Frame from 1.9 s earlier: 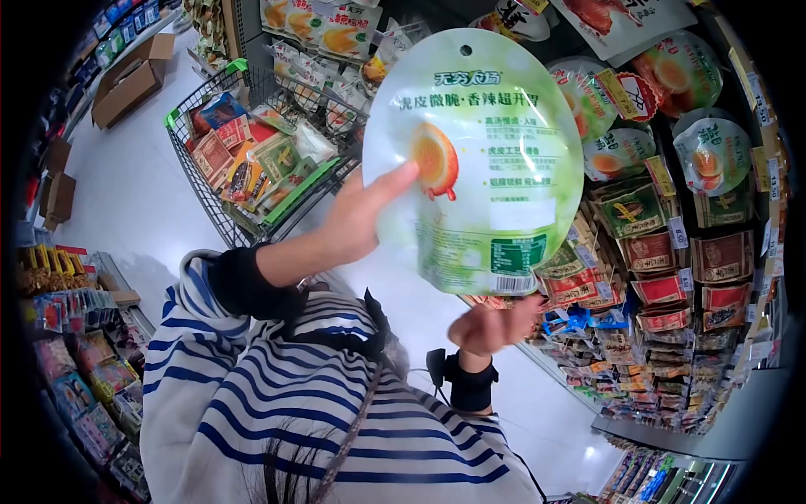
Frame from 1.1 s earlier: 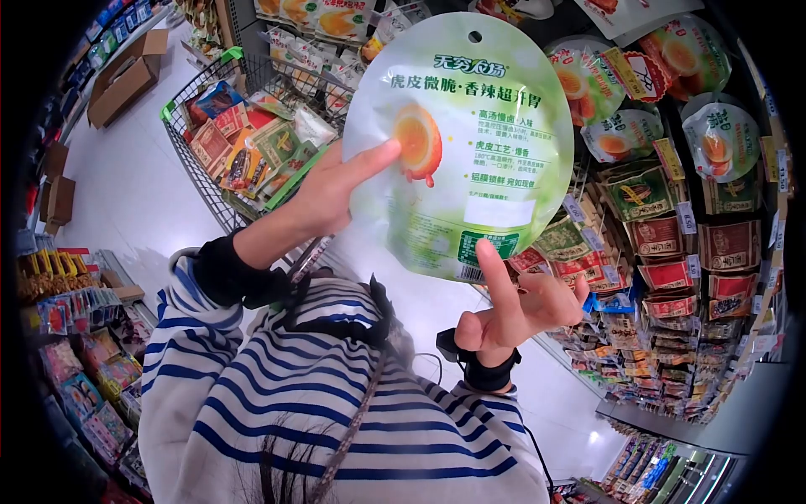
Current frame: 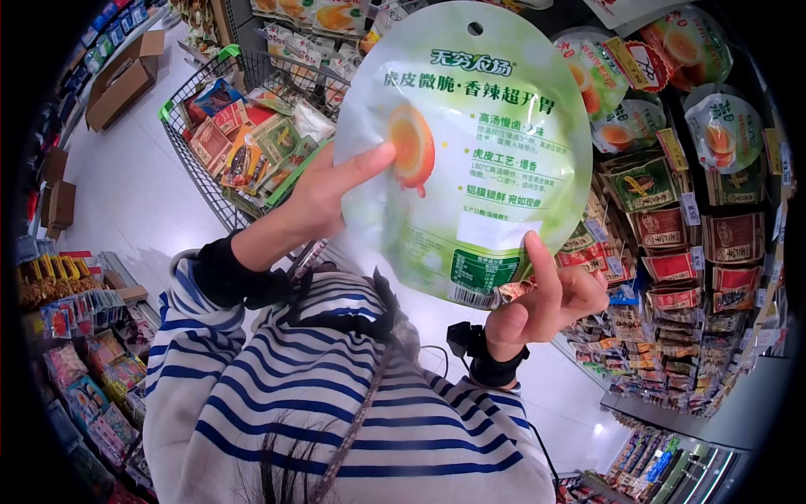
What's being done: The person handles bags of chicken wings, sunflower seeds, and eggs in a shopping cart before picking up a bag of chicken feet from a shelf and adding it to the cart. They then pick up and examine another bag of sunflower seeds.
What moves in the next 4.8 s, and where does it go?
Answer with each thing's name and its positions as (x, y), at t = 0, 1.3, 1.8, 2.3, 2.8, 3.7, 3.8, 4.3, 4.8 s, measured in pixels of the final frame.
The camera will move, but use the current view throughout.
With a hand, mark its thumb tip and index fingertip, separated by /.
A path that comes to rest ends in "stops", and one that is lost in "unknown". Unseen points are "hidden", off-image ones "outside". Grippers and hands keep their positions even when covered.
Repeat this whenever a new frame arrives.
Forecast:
green egg-shaped bag of eggs: (463, 154) (460, 162) (462, 163) (465, 170) (467, 171) (404, 193) (403, 198) (406, 232) (405, 235)
left hand: (383, 149)/(413, 132) (383, 152)/(413, 137) (387, 155)/(414, 135) (384, 159)/(414, 138) (386, 160)/(416, 141) (375, 147)/(397, 154) (376, 156)/(401, 160) (383, 167)/(417, 177) (383, 185)/(420, 196)
right hand: (520, 316)/(540, 239) (500, 331)/(510, 254) (497, 314)/(514, 247) (528, 331)/(536, 261) (529, 331)/(537, 262) (431, 291)/(457, 281) (433, 292)/(477, 285) (459, 324)/(504, 326) (464, 319)/(501, 325)

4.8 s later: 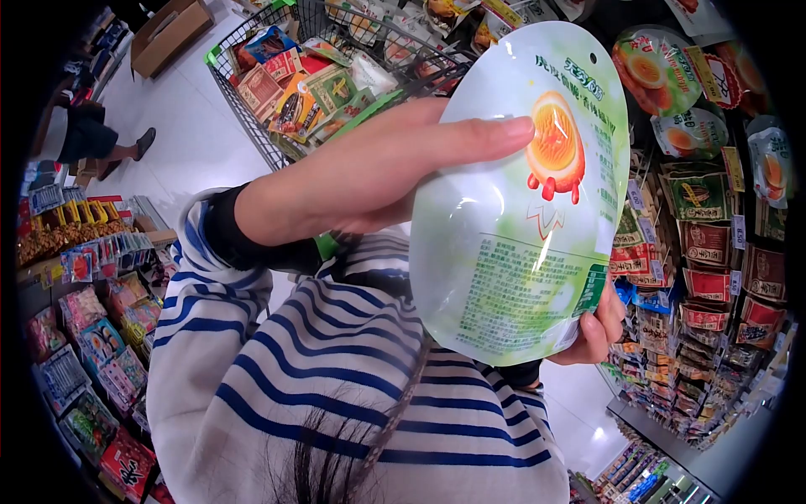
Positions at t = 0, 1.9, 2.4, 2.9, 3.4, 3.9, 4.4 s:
green egg-shaped bag of eggs: (523, 195) hidden (519, 197) (522, 199) (515, 199) (519, 233) (527, 366)

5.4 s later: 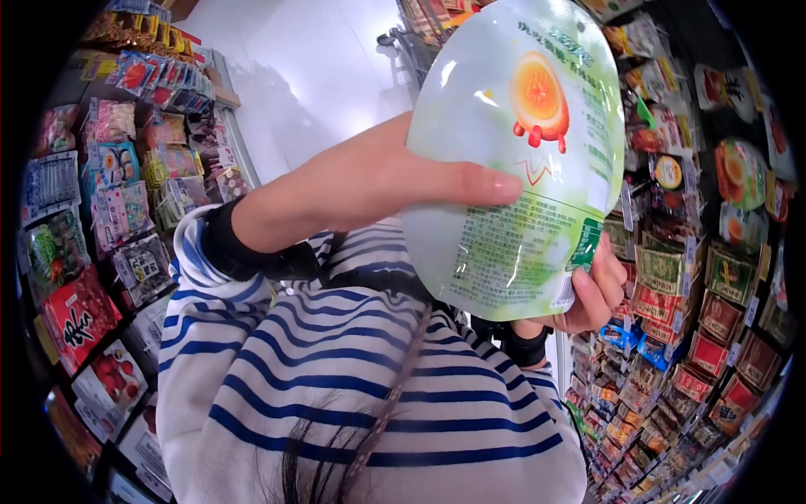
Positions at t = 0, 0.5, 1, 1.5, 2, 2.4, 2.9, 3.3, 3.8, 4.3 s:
green egg-shaped bag of eggs: (515, 157) (306, 19) outside outside outside outside outside outside hidden hidden
left hand: (532, 200)/(539, 140) (253, 15)/outside outside outside unknown
right hand: (552, 276)/(579, 272) (351, 120)/(392, 93) (415, 12)/outside outside outside outside outside outside unknown

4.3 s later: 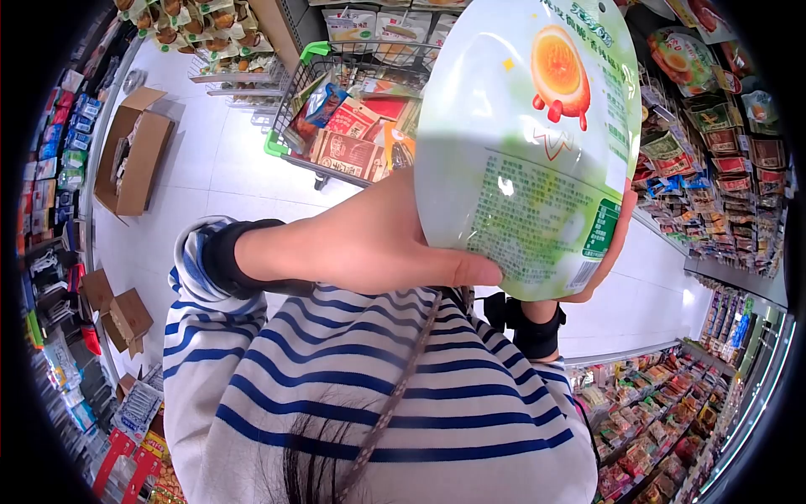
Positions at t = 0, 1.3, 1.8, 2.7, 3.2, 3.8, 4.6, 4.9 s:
green egg-shaped bag of eggs: (529, 144) (530, 167) stops
left hand: (490, 276)/(509, 218) (477, 319)/(513, 250) (480, 310)/(513, 249) (483, 303)/(516, 250) stops
right hand: (590, 239)/(625, 199) (605, 248)/(621, 206) (601, 247)/(623, 212) (608, 241)/(620, 202) (591, 237)/(620, 206) (583, 233)/(618, 204) (586, 242)/(618, 216) (580, 228)/(619, 207)

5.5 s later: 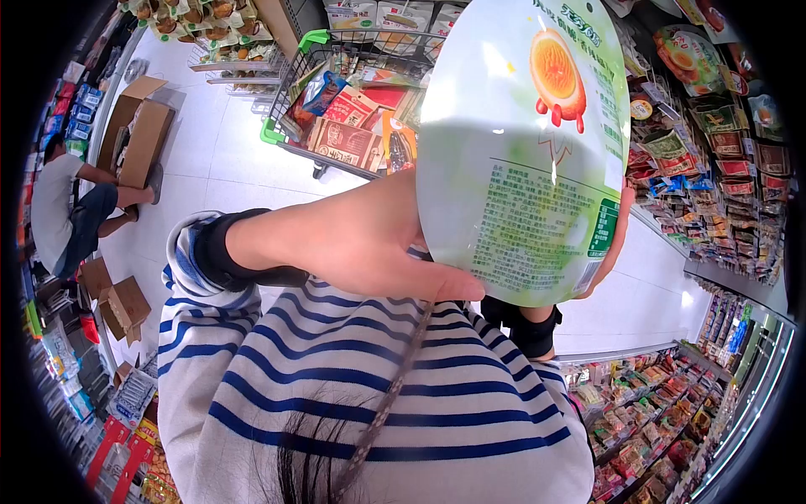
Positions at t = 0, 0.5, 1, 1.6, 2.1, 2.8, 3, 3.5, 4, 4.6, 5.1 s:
green egg-shaped bag of eggs: (524, 149) (524, 150) (525, 150) (511, 106) (513, 107) (508, 115) (512, 117) (509, 118) (534, 113) (542, 134) (537, 135)
left hand: (468, 295)/(508, 232) (470, 296)/(509, 231) (467, 299)/(508, 236) (468, 254)/(492, 187) (464, 244)/(489, 197) unknown
right hand: (579, 237)/(613, 210) (589, 240)/(619, 209) (581, 240)/(613, 214) (543, 190)/(572, 169) (538, 194)/(567, 179) (540, 197)/(562, 183) (542, 197)/(564, 184) (541, 196)/(564, 185) (546, 249)/(548, 143) (557, 223)/(547, 166) (559, 220)/(542, 166)

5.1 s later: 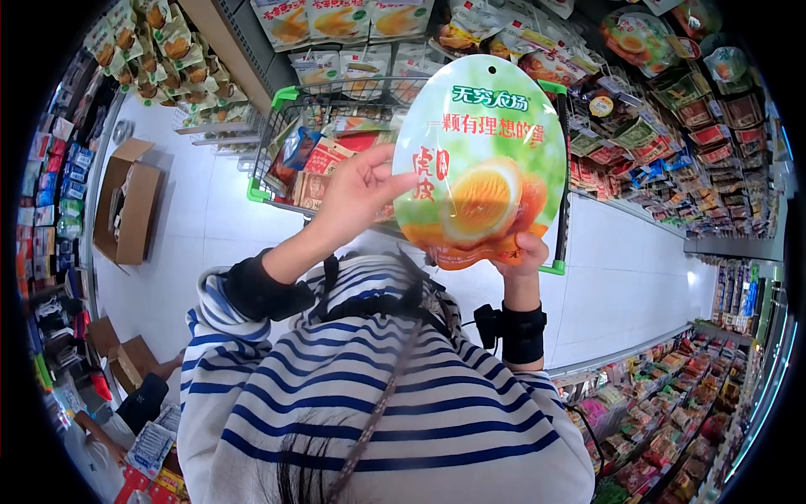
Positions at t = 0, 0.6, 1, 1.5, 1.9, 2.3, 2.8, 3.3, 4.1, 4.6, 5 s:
green egg-shaped bag of eggs: (480, 161) (477, 163) (479, 163) (478, 170) (484, 175) (469, 211) (278, 176) (253, 164) (363, 129) stops
orange bag of sunflower seeds: (345, 187) (345, 187) (345, 187) (345, 187) (345, 187) (345, 187) (345, 187) (345, 187) (390, 143) (388, 170) (388, 167)
left hand: (413, 178)/(419, 154) (404, 185)/(408, 182) (404, 188)/(404, 189) (409, 198)/(411, 197) (424, 212)/(427, 187) (445, 244)/(440, 214) (304, 192)/(293, 182) (274, 167)/(263, 162) (381, 155)/(377, 148) (400, 186)/(393, 185) (360, 174)/(364, 172)
right hand: (518, 235)/(496, 187) (527, 197)/(510, 177) (525, 205)/(512, 181) unknown

